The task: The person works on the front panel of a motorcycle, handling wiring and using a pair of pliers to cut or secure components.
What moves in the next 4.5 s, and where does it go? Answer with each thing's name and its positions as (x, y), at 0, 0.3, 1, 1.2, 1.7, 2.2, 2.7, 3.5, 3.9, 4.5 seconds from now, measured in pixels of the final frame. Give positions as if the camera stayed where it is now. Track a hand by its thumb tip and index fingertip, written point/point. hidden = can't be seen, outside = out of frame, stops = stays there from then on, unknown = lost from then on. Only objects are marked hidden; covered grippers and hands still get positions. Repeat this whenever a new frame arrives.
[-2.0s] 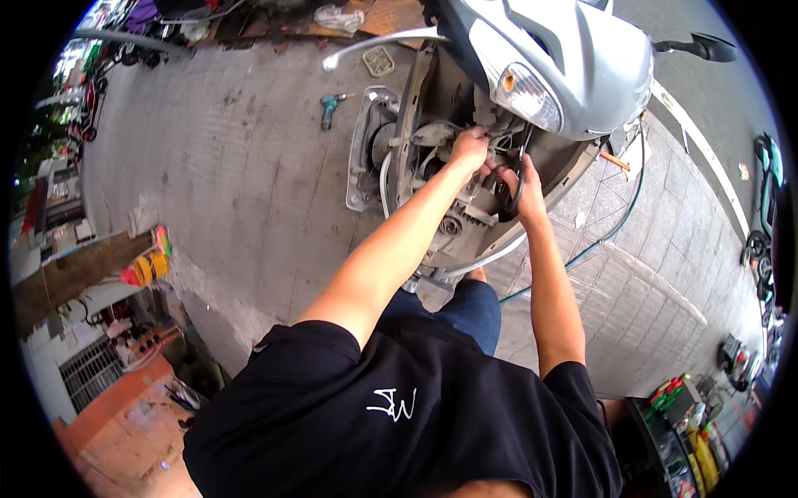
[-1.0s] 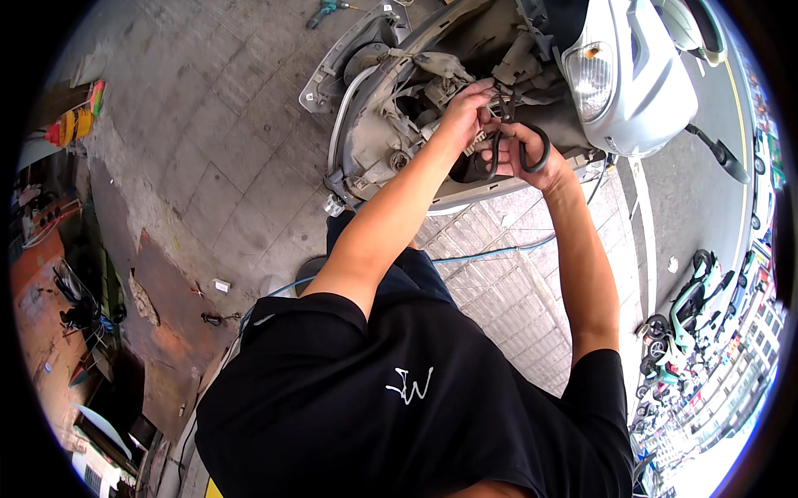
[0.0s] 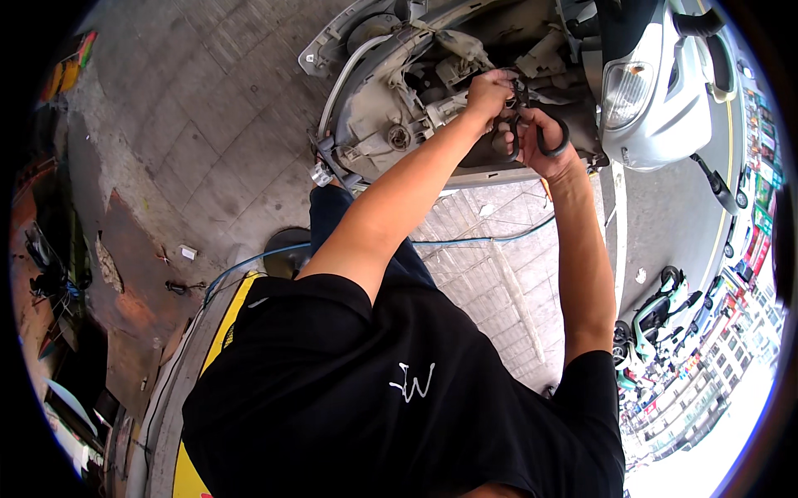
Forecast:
large black scissors: (529, 122) (531, 121) (546, 127) (534, 127) (533, 122) (525, 126) (524, 132) (531, 132) (509, 191) (477, 163)
left hand: (512, 91)/(516, 78) (510, 96)/(515, 81) (519, 98)/(519, 81) (517, 97)/(518, 77) (519, 93)/(515, 83) (521, 93)/(518, 87) (524, 89)/(522, 81) (530, 80)/(528, 72) (448, 81)/(441, 76) (490, 79)/(487, 81)
right hand: (525, 108)/(507, 112) (526, 110)/(513, 114) (558, 120)/(540, 105) (542, 117)/(518, 111) (529, 110)/(512, 114) (522, 112)/(506, 115) (519, 112)/(511, 116) (526, 117)/(519, 119) (502, 187)/(493, 177) (460, 171)/(477, 159)

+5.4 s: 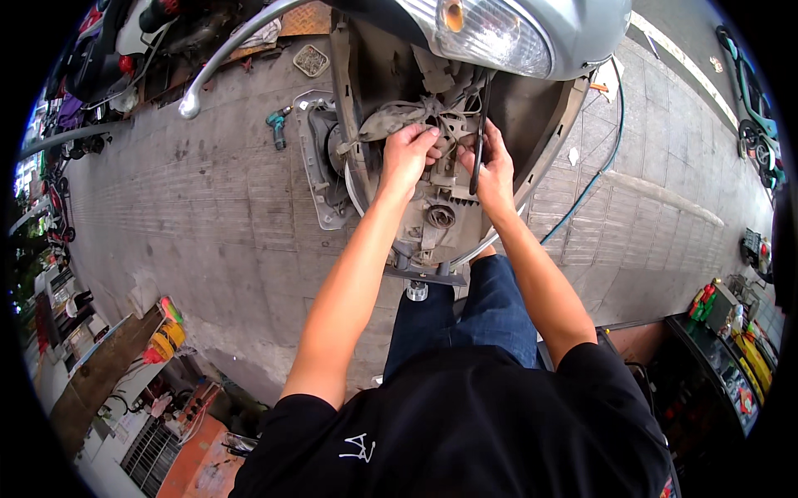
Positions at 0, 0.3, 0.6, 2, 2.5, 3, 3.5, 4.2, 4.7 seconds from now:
large black scissors: (480, 139) (493, 169) (485, 192) (483, 107) (488, 115) (446, 137) (443, 128) stops
left hand: (436, 129)/(435, 130) (453, 118)/(443, 102) (448, 111)/(441, 103) (451, 95)/(477, 84) (458, 96)/(472, 94) (467, 98)/(473, 93) stops
right hand: (462, 152)/(479, 122) (473, 178)/(487, 153) (473, 202)/(484, 177) (464, 105)/(495, 97) (474, 109)/(502, 106) (432, 130)/(460, 136) (434, 123)/(459, 130) stops

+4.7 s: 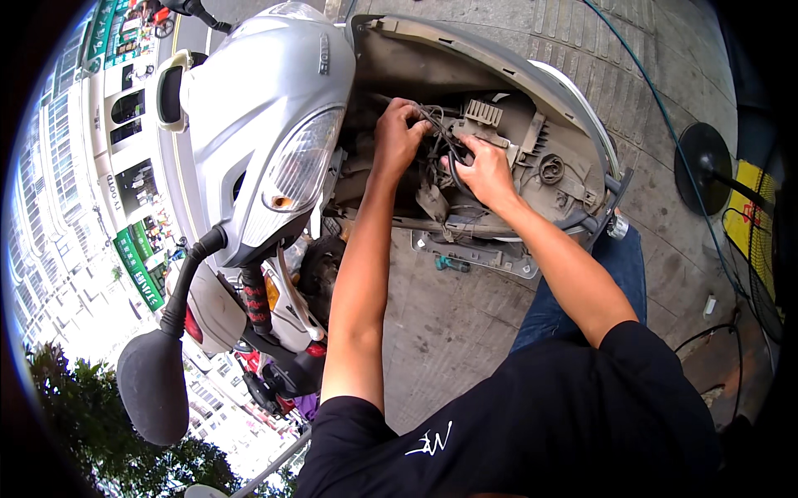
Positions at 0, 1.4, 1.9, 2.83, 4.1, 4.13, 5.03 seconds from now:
large black scissors: (451, 147) (456, 153) (498, 184) (472, 186) (470, 172) (470, 171) (470, 141)
left hand: (426, 123)/(419, 118) (435, 122)/(423, 118) (420, 139)/(416, 122) (431, 163)/(427, 155) (437, 161)/(431, 154) stops
right hand: (446, 160)/(459, 136) (442, 157)/(455, 144) (486, 192)/(500, 169) (471, 199)/(477, 172) (472, 182)/(469, 155) (472, 181)/(468, 154) (483, 144)/(459, 129)

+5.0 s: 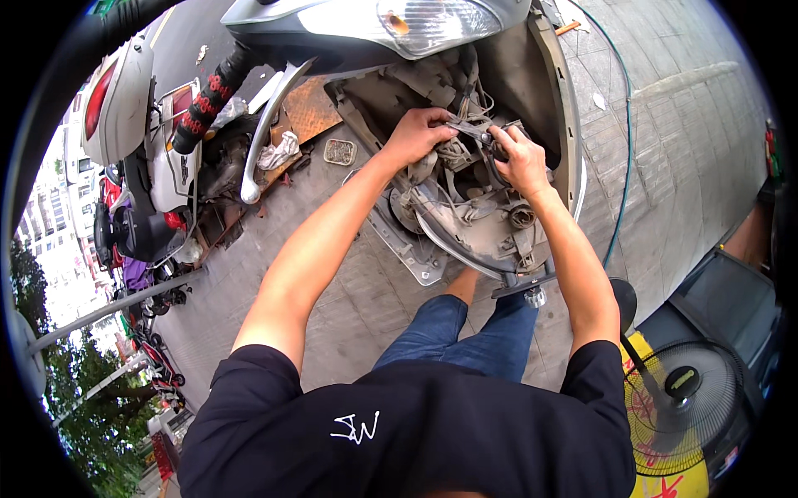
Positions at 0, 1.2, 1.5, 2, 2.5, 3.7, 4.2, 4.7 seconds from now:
large black scissors: (490, 144) (527, 153) (599, 232) (568, 284) (584, 349) (676, 307) (685, 259) (762, 180)
left hand: (454, 133)/(454, 128) (472, 140)/(460, 129) (465, 139)/(460, 120) (449, 128)/(446, 121) (579, 230)/(575, 225) (672, 109)/(664, 109) (685, 58)/(680, 59) (668, 61)/(666, 64)
right hand: (495, 156)/(493, 129) (507, 149)/(515, 145) (593, 214)/(590, 215) (563, 281)/(567, 267) (578, 349)/(590, 334) (683, 293)/(676, 297) (684, 251)/(678, 263) (762, 172)/(760, 180)

